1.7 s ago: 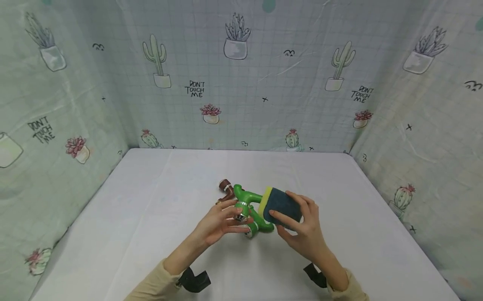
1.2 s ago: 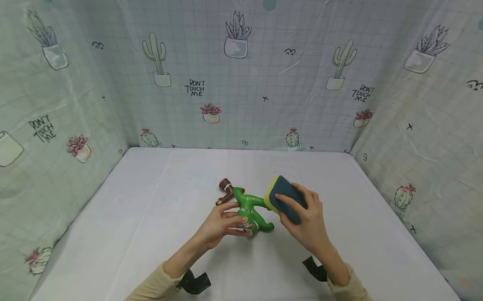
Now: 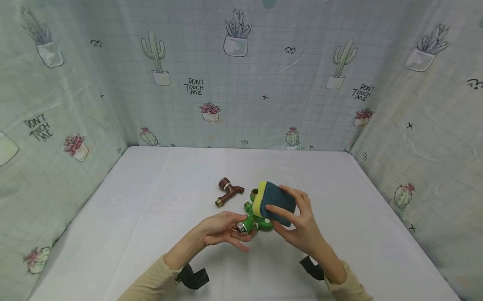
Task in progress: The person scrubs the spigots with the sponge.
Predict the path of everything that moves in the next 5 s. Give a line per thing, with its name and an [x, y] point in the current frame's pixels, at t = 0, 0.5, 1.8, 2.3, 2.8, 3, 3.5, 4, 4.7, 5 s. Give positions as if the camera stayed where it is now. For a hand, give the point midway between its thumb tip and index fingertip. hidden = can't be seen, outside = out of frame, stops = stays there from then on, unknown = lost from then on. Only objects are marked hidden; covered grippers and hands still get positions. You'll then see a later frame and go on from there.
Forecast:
yellow and blue sponge: [274, 202] [277, 194] [281, 209] [297, 207] [298, 209] [297, 209] [298, 209] [295, 210] [295, 212] [296, 215]
green spigot: [250, 219] [255, 218] [250, 215] [220, 197] [199, 197] [192, 192] [190, 191] [195, 190] stops
left hand: [250, 222] [251, 228] [242, 219] [212, 197] [188, 183] [185, 179] [185, 178] [192, 178] [202, 172] [224, 179]
right hand: [268, 214] [270, 203] [275, 217] [290, 214] [292, 216] [291, 217] [291, 217] [287, 218] [288, 220] [289, 222]

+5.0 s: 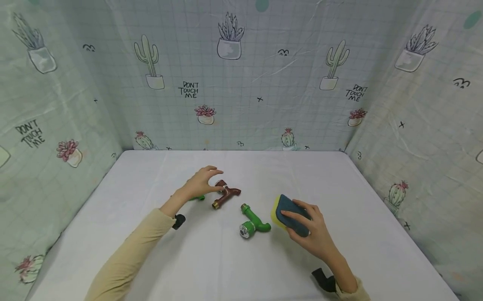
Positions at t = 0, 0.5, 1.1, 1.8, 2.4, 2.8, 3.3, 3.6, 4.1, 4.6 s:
yellow and blue sponge: [291, 215] [291, 215] [292, 216] [290, 216] [285, 215] [272, 211] [268, 210] [268, 211] [262, 210] [269, 214]
brown spigot: [226, 195] [226, 195] [226, 195] [224, 196] [234, 195] [244, 200] [241, 218] [244, 223] [243, 229] [240, 217]
left hand: [220, 181] [224, 204] [224, 201] [224, 202] [236, 199] [238, 196] [241, 215] [246, 218] [244, 215] [239, 213]
right hand: [285, 222] [285, 222] [284, 224] [282, 224] [277, 222] [265, 220] [260, 218] [259, 219] [255, 221] [261, 225]

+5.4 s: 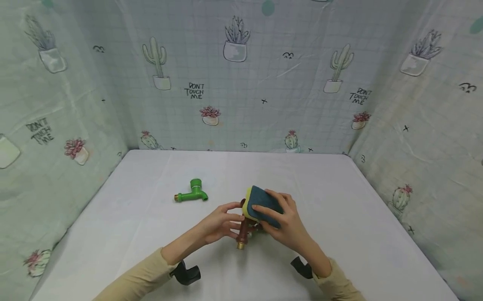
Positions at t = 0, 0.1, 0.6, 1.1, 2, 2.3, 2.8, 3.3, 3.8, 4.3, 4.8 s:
yellow and blue sponge: [263, 207] [262, 207] [261, 215] [264, 216] [279, 212] [276, 212] [269, 215] [275, 213] [275, 207] [267, 209] [269, 208]
brown spigot: [245, 225] [244, 224] [245, 228] [246, 213] [243, 211] [242, 211] [244, 213] [245, 212] [246, 204] [241, 195] [243, 201]
left hand: [245, 211] [244, 206] [244, 198] [245, 197] [240, 197] [241, 203] [244, 203] [245, 203] [240, 198] [233, 193] [234, 203]
right hand: [255, 216] [254, 216] [254, 228] [257, 229] [271, 223] [269, 224] [260, 227] [268, 225] [268, 219] [258, 217] [261, 216]

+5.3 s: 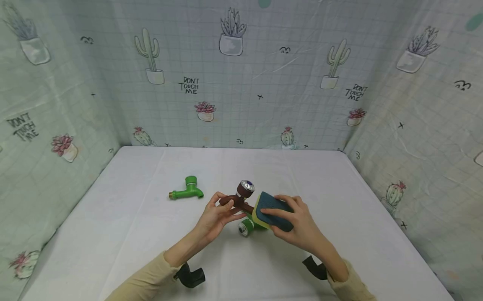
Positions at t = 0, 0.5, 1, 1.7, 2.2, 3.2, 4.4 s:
yellow and blue sponge: [273, 211] [279, 207] [279, 200] [278, 201] [265, 211] stops
brown spigot: [239, 201] [237, 202] [246, 209] [246, 209] [243, 207] [242, 204] [248, 201]
left hand: [228, 201] [225, 206] [240, 209] [242, 207] [238, 199] [237, 200] [248, 206]
right hand: [265, 220] [270, 215] [270, 211] [270, 212] [258, 224] [257, 224] [259, 220]

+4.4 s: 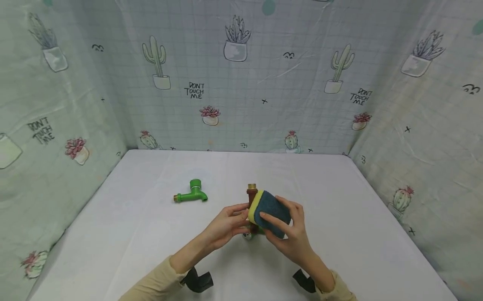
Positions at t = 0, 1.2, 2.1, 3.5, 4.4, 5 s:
yellow and blue sponge: [269, 213] [271, 203] [277, 205] [275, 206] [272, 226] [270, 220]
brown spigot: [251, 204] [257, 220] [249, 216] [245, 210] stops
left hand: [251, 209] [259, 217] [249, 207] [241, 200] stops
right hand: [262, 223] [264, 213] [268, 214] [268, 218] [263, 242] [263, 233]

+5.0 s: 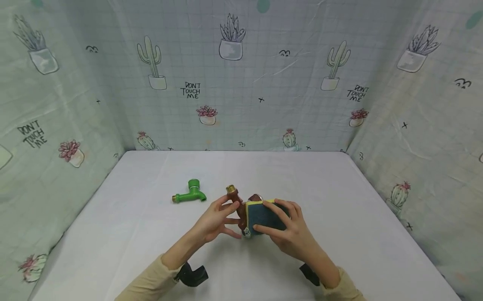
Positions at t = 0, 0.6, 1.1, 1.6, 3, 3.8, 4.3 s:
yellow and blue sponge: [266, 217] [274, 209] [270, 214] [278, 207] [276, 200] [271, 202] [268, 206]
brown spigot: [241, 208] [247, 211] [248, 210] [245, 212] [252, 224] [253, 231] [256, 230]
left hand: [238, 200] [247, 207] [248, 211] [244, 206] [255, 218] [254, 220] [251, 212]
right hand: [259, 231] [266, 221] [264, 226] [269, 218] [268, 208] [267, 213] [264, 218]

